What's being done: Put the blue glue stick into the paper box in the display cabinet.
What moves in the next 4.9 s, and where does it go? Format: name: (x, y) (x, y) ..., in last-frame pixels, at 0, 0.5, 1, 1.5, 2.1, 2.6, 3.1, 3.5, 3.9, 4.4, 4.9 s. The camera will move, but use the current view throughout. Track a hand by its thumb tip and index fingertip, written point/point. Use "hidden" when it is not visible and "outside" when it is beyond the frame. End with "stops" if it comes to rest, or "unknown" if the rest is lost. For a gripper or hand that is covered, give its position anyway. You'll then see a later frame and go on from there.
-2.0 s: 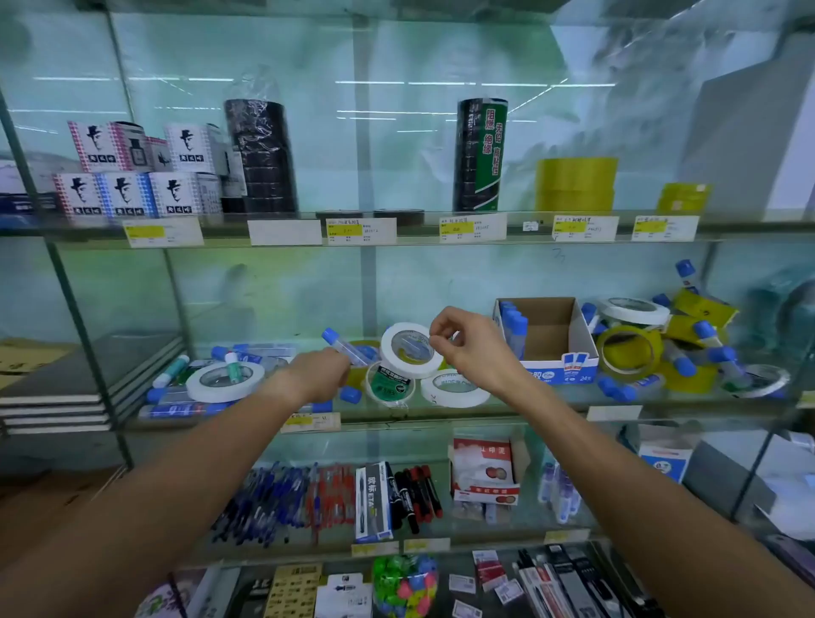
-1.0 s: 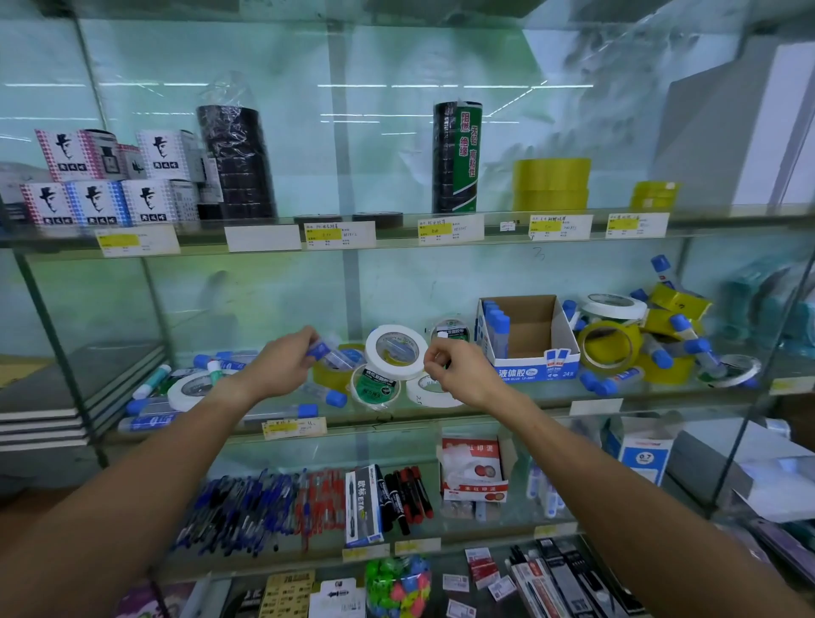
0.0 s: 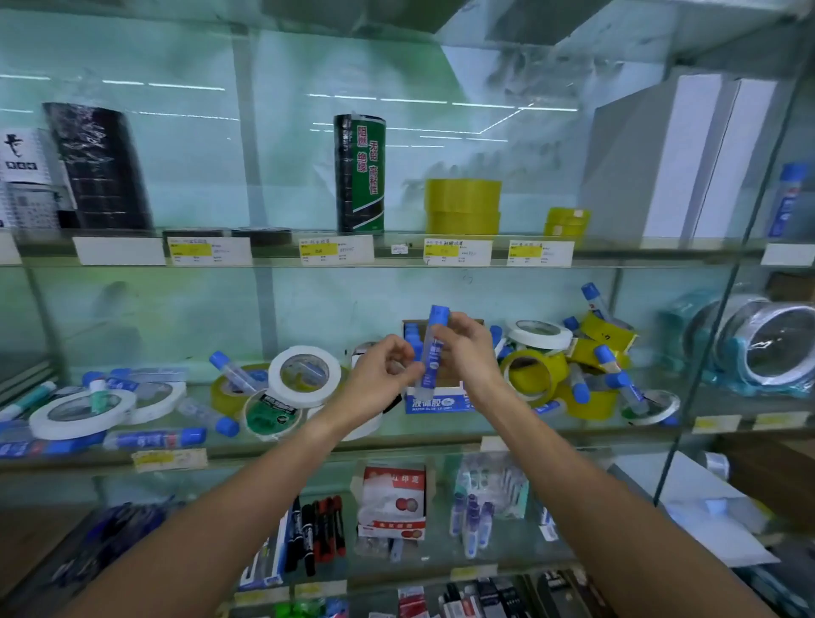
blue glue stick: (433, 347) (450, 333) (429, 349) (424, 344) (424, 344) (424, 344) (424, 344) (424, 344) hidden hidden hidden
blue glue stick: (155, 438) (155, 438) (155, 438) (155, 438) (155, 438) (163, 441) (247, 383) (323, 378) (425, 328) (431, 347) (424, 353)
left hand: (422, 368)/(413, 360) (418, 334)/(413, 321) (416, 332)/(416, 322) (386, 341)/(386, 329) (192, 412)/(208, 409) (177, 438)/(191, 433) (247, 360)/(257, 342) (318, 356)/(327, 334) (397, 344)/(401, 327) (402, 360)/(415, 333) (397, 362)/(413, 332)
right hand: (435, 328)/(432, 322) (443, 317)/(444, 308) (426, 337)/(429, 338) (432, 326)/(424, 304) (316, 368)/(299, 369) (297, 387)/(280, 389) (274, 355)/(271, 353) (321, 335)/(322, 356) (424, 299)/(428, 312) (435, 321)/(433, 319) (431, 334)/(433, 332)

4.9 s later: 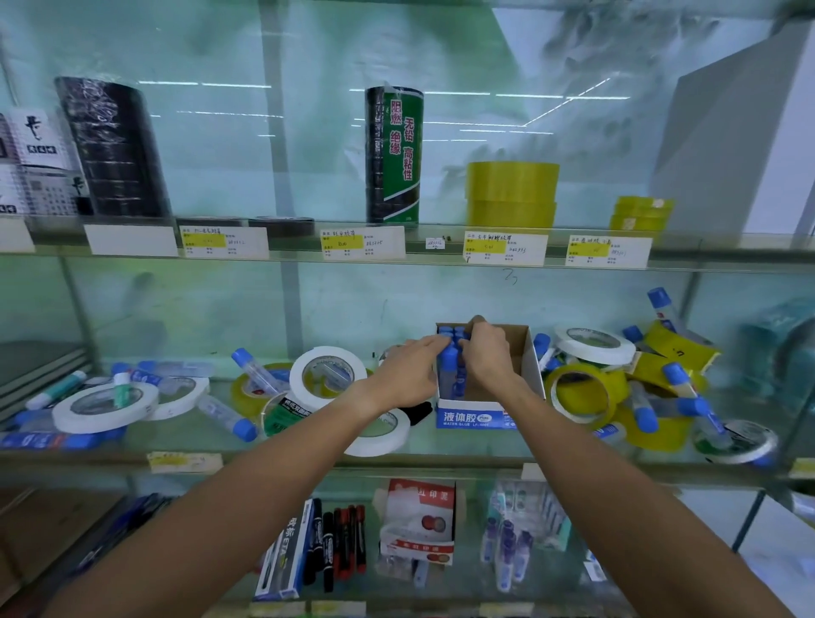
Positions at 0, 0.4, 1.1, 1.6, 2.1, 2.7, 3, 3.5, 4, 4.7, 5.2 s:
blue glue stick: (460, 363) (460, 354) (451, 346) (451, 346) (451, 346) (451, 346) hidden hidden hidden hidden hidden
blue glue stick: (259, 373) (259, 373) (258, 376) (281, 323) (344, 337) (416, 357) (472, 343) (466, 362) (463, 367) (455, 369) (455, 369)
left hand: (428, 371)/(447, 338) (393, 366)/(416, 341) (251, 353)/(243, 363) (275, 307)/(280, 287) (331, 310)/(344, 288) (414, 323)/(420, 305) (444, 320)/(454, 310) (420, 362)/(446, 344) (405, 370)/(437, 342) (226, 401)/(251, 407) (231, 423)/(247, 403)
right hand: (467, 341)/(470, 338) (471, 344)/(473, 333) (481, 355)/(472, 325) (440, 339)/(422, 327) (360, 344)/(356, 339) (420, 353)/(414, 356) (468, 346)/(469, 336) (472, 371)/(468, 363) (473, 368)/(475, 349) (360, 367)/(347, 355) (339, 382)/(320, 379)

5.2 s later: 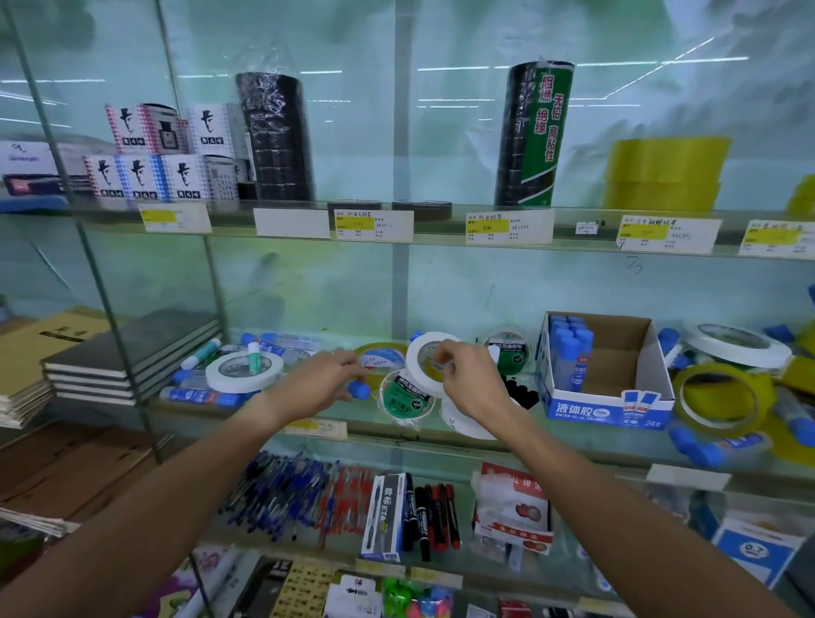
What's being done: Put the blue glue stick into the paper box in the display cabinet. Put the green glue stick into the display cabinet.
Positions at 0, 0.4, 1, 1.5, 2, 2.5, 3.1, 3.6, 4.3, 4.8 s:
blue glue stick: (349, 385) (351, 340) (466, 363) (604, 347) (590, 360) stops
green glue stick: (253, 358) (253, 358) (253, 358) (253, 358) (253, 358) (253, 358) (253, 358) (279, 342) (320, 317) (423, 340)
left hand: (351, 395)/(365, 378) (340, 321)/(354, 307) (453, 338)/(462, 321) (544, 368)/(558, 337) (542, 371)/(563, 332) (539, 374)/(561, 330) (430, 349)/(446, 341) (271, 354)/(263, 351) (312, 330)/(314, 326) (415, 343)/(414, 332)
right hand: (457, 365)/(437, 361) (441, 357)/(423, 356) (463, 323)/(457, 335) (605, 307)/(603, 301) (594, 337)/(597, 325) (586, 350)/(595, 338) (491, 357)/(475, 336) (412, 376)/(398, 366) (421, 361)/(405, 352) (428, 327)/(431, 320)

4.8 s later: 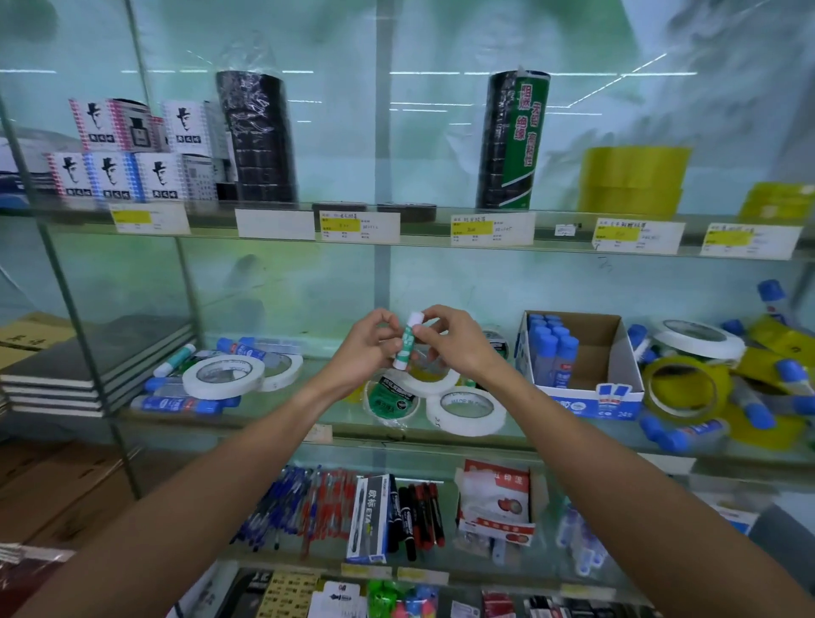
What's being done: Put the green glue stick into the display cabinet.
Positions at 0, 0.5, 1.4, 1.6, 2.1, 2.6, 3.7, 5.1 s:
green glue stick: (407, 340) (501, 328) (488, 366) stops
blue glue stick: (241, 349) (241, 349) (241, 349) (241, 349) (241, 349) (241, 349) hidden (476, 349)
left hand: (400, 343)/(399, 333) (468, 341)/(477, 321) (476, 351)/(479, 353) (475, 350)/(480, 353) (474, 349)/(473, 354) (434, 335)/(443, 326) (268, 353)/(230, 355) (488, 342)/(478, 302)
right hand: (413, 327)/(415, 321) (503, 314)/(502, 310) (499, 339)/(493, 333) (495, 342)/(491, 336) (490, 342)/(490, 337) (496, 342)/(486, 329) (350, 383)/(335, 372) (468, 321)/(474, 326)

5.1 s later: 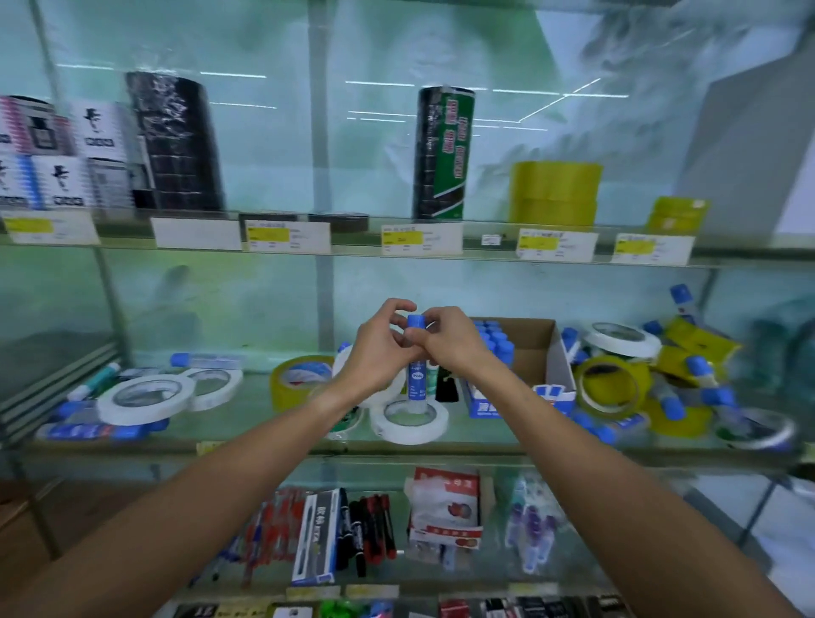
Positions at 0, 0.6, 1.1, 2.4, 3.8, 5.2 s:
blue glue stick: (416, 357) (529, 328) (510, 336) (504, 330) (504, 330) hidden
blue glue stick: (205, 361) (205, 361) (205, 361) (195, 360) (363, 333) (515, 348)
left hand: (427, 350)/(416, 311) (475, 361)/(485, 332) (472, 364)/(485, 332) (235, 366)/(246, 353) (340, 354)/(332, 350) (471, 369)/(481, 338)
right hand: (407, 329)/(414, 335) (527, 304)/(533, 297) (513, 331)/(515, 323) (376, 360)/(368, 349) (382, 304)/(389, 310) (512, 335)/(520, 330)

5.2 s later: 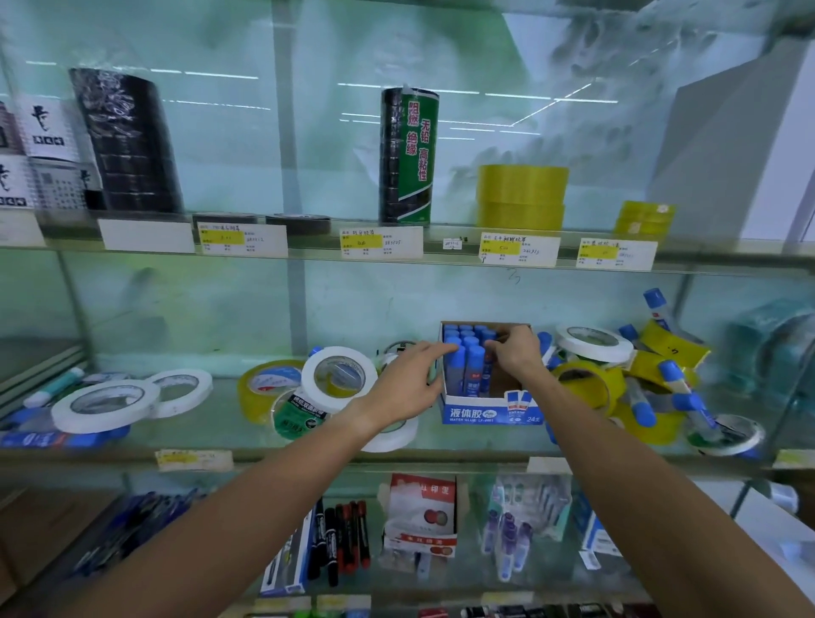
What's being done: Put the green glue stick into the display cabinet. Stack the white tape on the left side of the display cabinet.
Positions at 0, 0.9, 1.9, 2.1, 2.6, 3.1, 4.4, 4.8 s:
white tape roll: (339, 378) (346, 371) (255, 334) (234, 335) (216, 347) (221, 342) (166, 376) (165, 376)
white tape roll: (106, 404) (106, 404) (106, 404) (106, 404) (109, 402) (169, 383) (155, 391) (155, 391)
left hand: (441, 375)/(452, 343) (342, 396)/(345, 389) (201, 350)/(235, 332) (174, 351)/(201, 318) (137, 403)/(125, 393) (143, 391)/(168, 384) (53, 386)/(67, 382) (48, 385)/(63, 382)
right hand: (485, 340)/(494, 335) (489, 317)/(469, 299) (265, 356)/(266, 337) (246, 357)/(248, 339) (223, 368)/(228, 351) (222, 359)/(233, 342) (197, 382)/(190, 358) (201, 380)/(195, 365)

